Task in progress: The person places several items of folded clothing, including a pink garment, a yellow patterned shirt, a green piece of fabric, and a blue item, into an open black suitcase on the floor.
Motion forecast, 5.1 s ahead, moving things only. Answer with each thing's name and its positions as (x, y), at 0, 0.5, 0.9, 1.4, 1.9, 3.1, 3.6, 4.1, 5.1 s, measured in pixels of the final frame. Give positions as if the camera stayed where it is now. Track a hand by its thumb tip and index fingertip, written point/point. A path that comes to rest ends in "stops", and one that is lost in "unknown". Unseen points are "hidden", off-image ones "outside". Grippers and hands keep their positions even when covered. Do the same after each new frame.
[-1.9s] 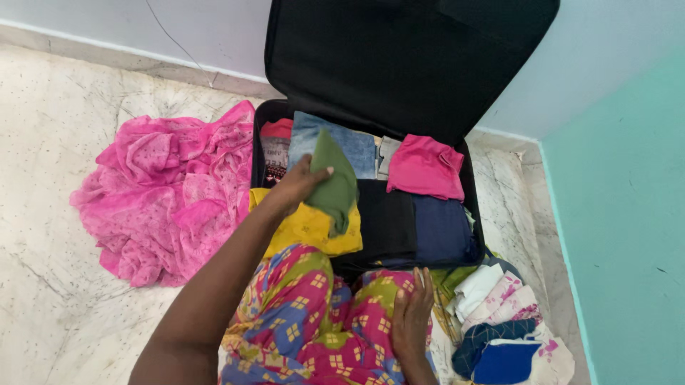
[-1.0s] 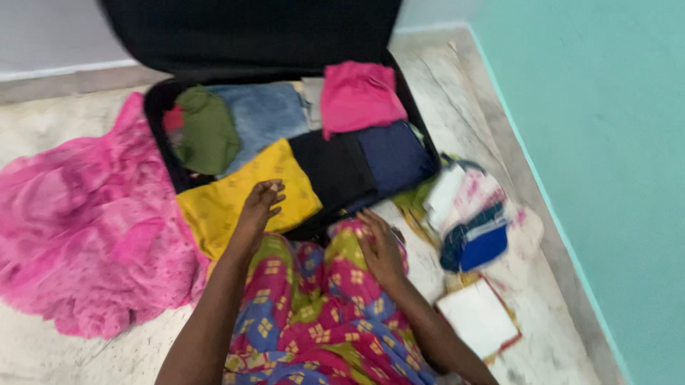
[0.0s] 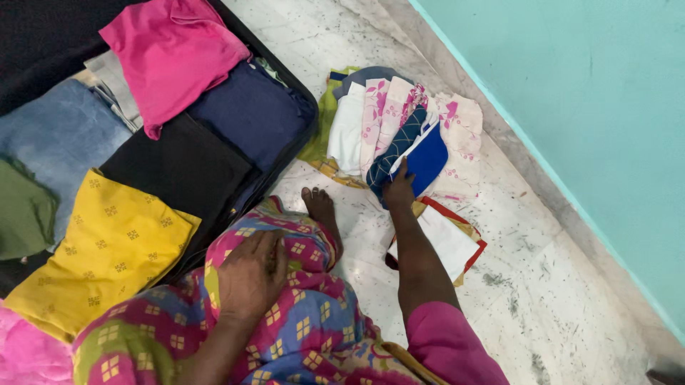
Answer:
blue and white folded garment: (424, 158) (420, 165) (411, 167) (419, 157) (426, 176) outside outside outside outside
left hand: (280, 247)/(279, 233) (275, 246)/(273, 237) (282, 259)/(279, 244) (279, 252)/(277, 238) (277, 246)/(274, 236) (212, 325)/(186, 295) (188, 303)/(141, 287) (183, 304)/(149, 283) (183, 309)/(163, 290)
right hand: (386, 181)/(408, 157) (439, 163)/(447, 150) (427, 169)/(433, 154) (392, 175)/(425, 159) (434, 178)/(442, 163) (221, 314)/(200, 282) (292, 236)/(299, 203) (273, 237)/(284, 205) (276, 243)/(290, 216)

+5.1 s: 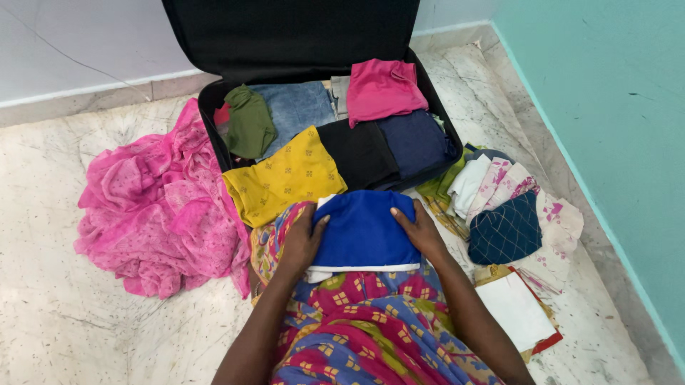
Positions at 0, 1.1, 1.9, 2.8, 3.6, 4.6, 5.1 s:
blue and white folded garment: (364, 231) (350, 224) (344, 229) (350, 222) (349, 224) (344, 227) (352, 225)
left hand: (326, 216)/(316, 202) (313, 214)/(300, 196) (299, 219)/(279, 204) (326, 211)/(308, 187) (331, 212)/(314, 190) (338, 223)/(327, 202) (325, 214)/(308, 200)
right hand: (394, 209)/(401, 205) (391, 199)/(400, 194) (385, 200)/(400, 192) (373, 199)/(387, 178) (368, 201)/(377, 183) (348, 220)/(353, 199) (379, 218)/(386, 198)

